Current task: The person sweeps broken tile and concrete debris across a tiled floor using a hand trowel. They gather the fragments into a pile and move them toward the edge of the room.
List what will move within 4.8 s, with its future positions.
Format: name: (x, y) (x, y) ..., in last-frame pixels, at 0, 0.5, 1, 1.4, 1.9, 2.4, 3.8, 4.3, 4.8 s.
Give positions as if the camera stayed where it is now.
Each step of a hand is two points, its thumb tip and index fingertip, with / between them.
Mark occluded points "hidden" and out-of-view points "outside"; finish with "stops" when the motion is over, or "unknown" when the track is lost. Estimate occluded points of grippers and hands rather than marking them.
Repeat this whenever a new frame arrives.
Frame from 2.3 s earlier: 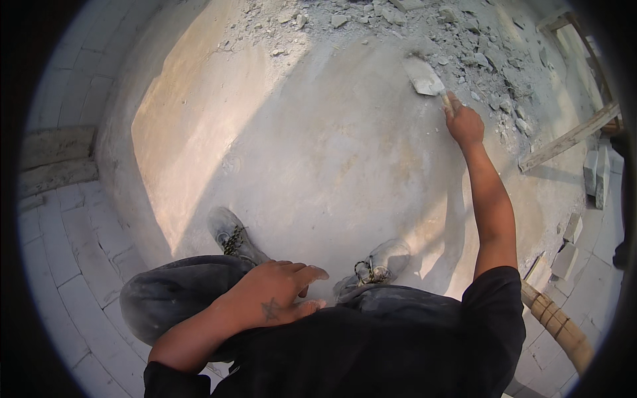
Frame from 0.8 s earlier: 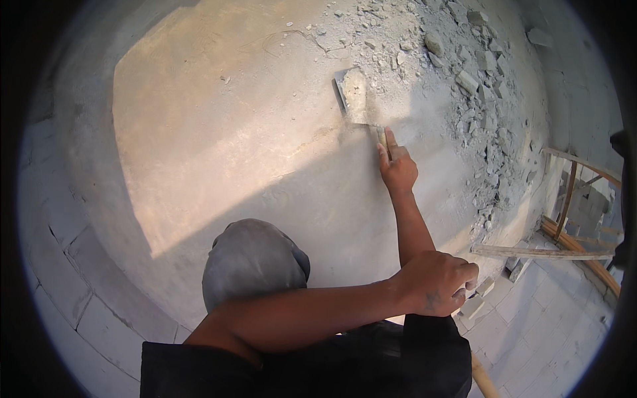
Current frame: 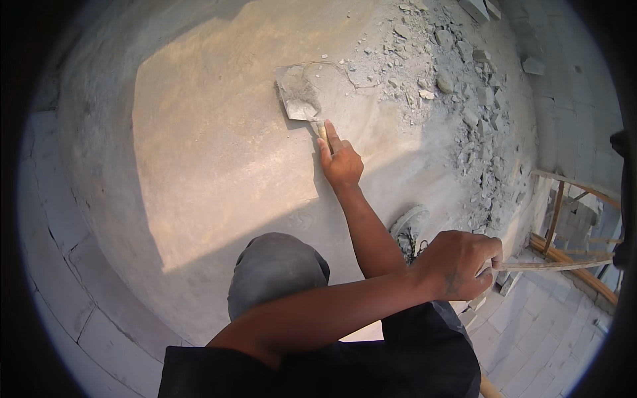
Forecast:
metal hand trowel with wooden handle: (305, 103) (478, 122) (284, 68) (475, 109) (367, 138) (422, 119) (373, 30) (452, 85) (272, 74)
left hand: (482, 271)/(489, 263) (451, 229)/(455, 221) (459, 206)/(462, 195) (458, 225)/(462, 216) (461, 241)/(462, 229) (473, 245)/(478, 235) (269, 168)/(268, 163) (258, 173)/(257, 167) (269, 160)/(268, 155)
right hand: (320, 144)/(328, 126) (482, 128)/(470, 125) (305, 100)/(307, 82) (472, 114)/(468, 115) (383, 177)/(388, 162) (452, 139)/(451, 120) (405, 60)/(403, 54) (454, 91)/(454, 91) (321, 86)/(314, 70)

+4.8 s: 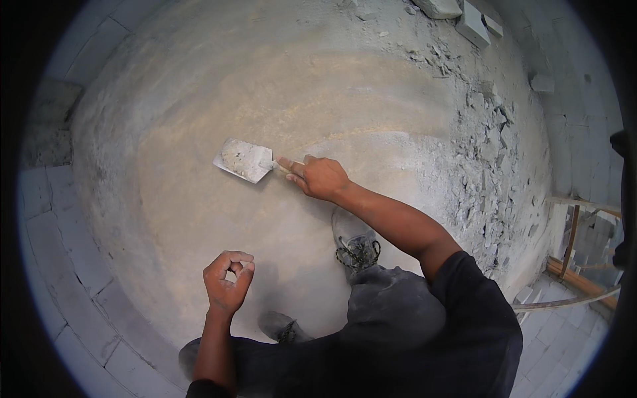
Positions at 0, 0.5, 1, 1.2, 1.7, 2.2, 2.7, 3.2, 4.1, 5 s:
metal hand trowel with wooden handle: (254, 162) (381, 101) (470, 132) (355, 75) (383, 60) (369, 13) (389, 39) (247, 44) (198, 18) (285, 12)
left hand: (248, 267)/(247, 263) (245, 278)/(242, 273) (239, 261)/(237, 256) (248, 222)/(249, 216) (417, 94)/(438, 69) outside (412, 21)/(419, 20) outside outside outside
right hand: (302, 171)/(295, 152) (393, 140)/(399, 123) (471, 149)/(460, 147) (371, 113)/(373, 98) (389, 83)/(397, 74) (373, 45)/(383, 34) (388, 60)/(401, 60) (269, 72)/(275, 59) (216, 30)/(227, 22) (286, 34)/(297, 30)

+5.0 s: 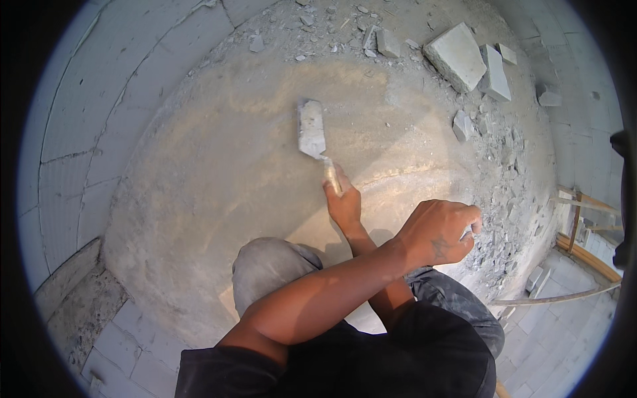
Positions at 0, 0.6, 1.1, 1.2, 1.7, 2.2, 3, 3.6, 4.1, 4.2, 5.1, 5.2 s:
metal hand trowel with wooden handle: (315, 139) (462, 149) (212, 111) (262, 70) (483, 173) (308, 56) (454, 144) (461, 186) (457, 185) (392, 162) (360, 136) (360, 136)
large broken concrete slab: (455, 57) (455, 57) (455, 57) (455, 57) (455, 57) (455, 57) (455, 57) (455, 57) (455, 57) (455, 57) (442, 62) (443, 63)
flat squarish gray fragment: (462, 125) (473, 138) (459, 148) (459, 148) (459, 148) (459, 148) (459, 148) hidden hidden hidden hidden hidden
left hand: (467, 237)/(473, 227) (474, 241)/(479, 231) (477, 218)/(480, 207) (474, 206)/(477, 195) (465, 240)/(467, 232) (469, 217)/(473, 207) (461, 238)/(464, 228) (461, 246)/(464, 234) (470, 183)/(465, 175) (461, 172)/(455, 164) (439, 59)/(410, 63) (440, 60)/(412, 66)
right hand: (330, 184)/(336, 166) (455, 159)/(450, 162) (236, 135)/(239, 116) (273, 100)/(283, 84) (482, 173)/(474, 174) (324, 84)/(336, 72) (437, 170)/(445, 166) (455, 191)/(457, 191) (471, 217)/(475, 192) (455, 202)/(454, 179) (457, 35)/(471, 45) (458, 36)/(472, 46)

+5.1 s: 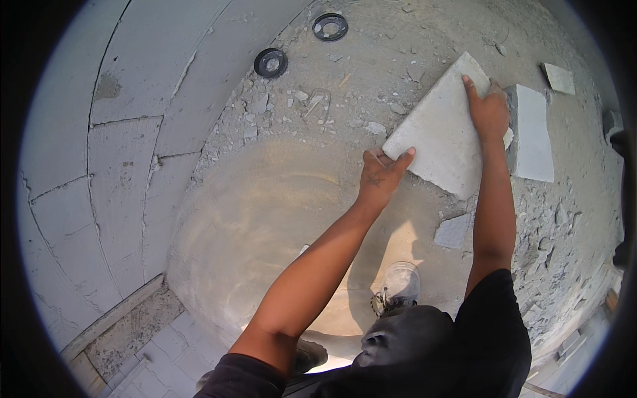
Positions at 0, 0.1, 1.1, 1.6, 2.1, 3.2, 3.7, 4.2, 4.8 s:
metal hand trowel with wooden handle: (305, 250) (305, 250) (305, 250) (305, 250) (305, 250) (305, 250) (305, 250) (305, 250) (311, 268)
large broken concrete slab: (443, 129) (446, 129) (206, 232) (196, 243) (178, 251) (192, 242) (191, 237) stops
thick white block piece: (530, 133) (530, 133) (530, 133) (530, 133) (525, 129) (206, 234) (203, 259) (205, 267) (171, 253)
left hand: (412, 153)/(384, 151) (413, 153)/(388, 155) (178, 262)/(187, 257) (182, 254)/(168, 259) (132, 258)/(116, 253) (206, 248)/(198, 263) (212, 280)/(214, 275) (207, 270)/(208, 259) (197, 281)/(200, 278)
right hand: (464, 78)/(497, 82) (466, 77)/(498, 82) (198, 244)/(211, 222) (212, 228)/(218, 211) (514, 136)/(550, 118) (231, 240)/(193, 207) (189, 249)/(176, 222) (210, 268)/(217, 249) (317, 277)/(304, 253)

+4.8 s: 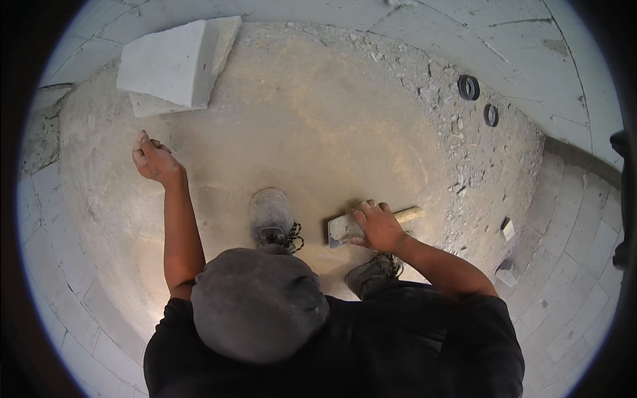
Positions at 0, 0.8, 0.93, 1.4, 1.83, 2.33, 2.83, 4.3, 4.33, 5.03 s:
metal hand trowel with wooden handle: (356, 227) (345, 157) (289, 110) (353, 68) (471, 133) (329, 72) (407, 87) (348, 118) (336, 135) (403, 76)
right hand: (351, 236)/(351, 207) (373, 192)/(371, 166) (310, 150)/(305, 124) (350, 93)/(353, 91) (456, 151)/(457, 140) (347, 99)/(337, 81) (409, 132)/(414, 107) (394, 144)/(385, 121) (396, 147)/(387, 123) (427, 111)/(422, 95)

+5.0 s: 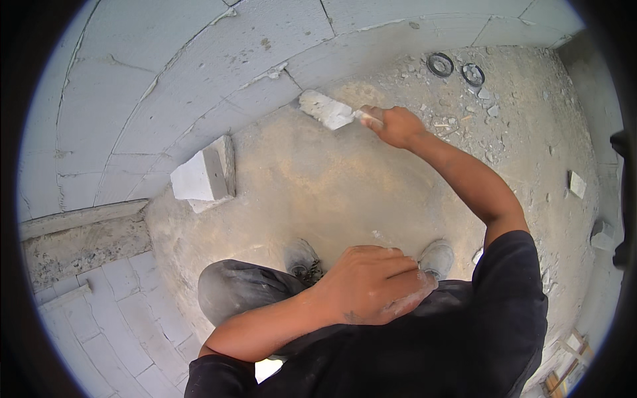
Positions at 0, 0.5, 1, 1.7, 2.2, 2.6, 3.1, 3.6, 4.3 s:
metal hand trowel with wooden handle: (333, 111) (323, 134) (357, 135) (405, 96) (419, 117) (396, 99) (427, 84) (390, 48) (371, 54)
left hand: (418, 287)/(418, 283) (418, 285)/(427, 277) (425, 277)/(434, 268) (421, 259)/(428, 244) (414, 255)/(420, 242) (421, 258)/(428, 245) (422, 263)/(422, 248) (420, 255)/(416, 242) (393, 251)/(390, 235)
right hand: (367, 124)/(367, 112) (371, 152)/(368, 134) (399, 155)/(397, 137) (430, 139)/(428, 122) (445, 160)/(445, 139) (411, 127)/(413, 115) (466, 117)/(461, 103) (407, 23)/(416, 24) (389, 41)/(395, 38)

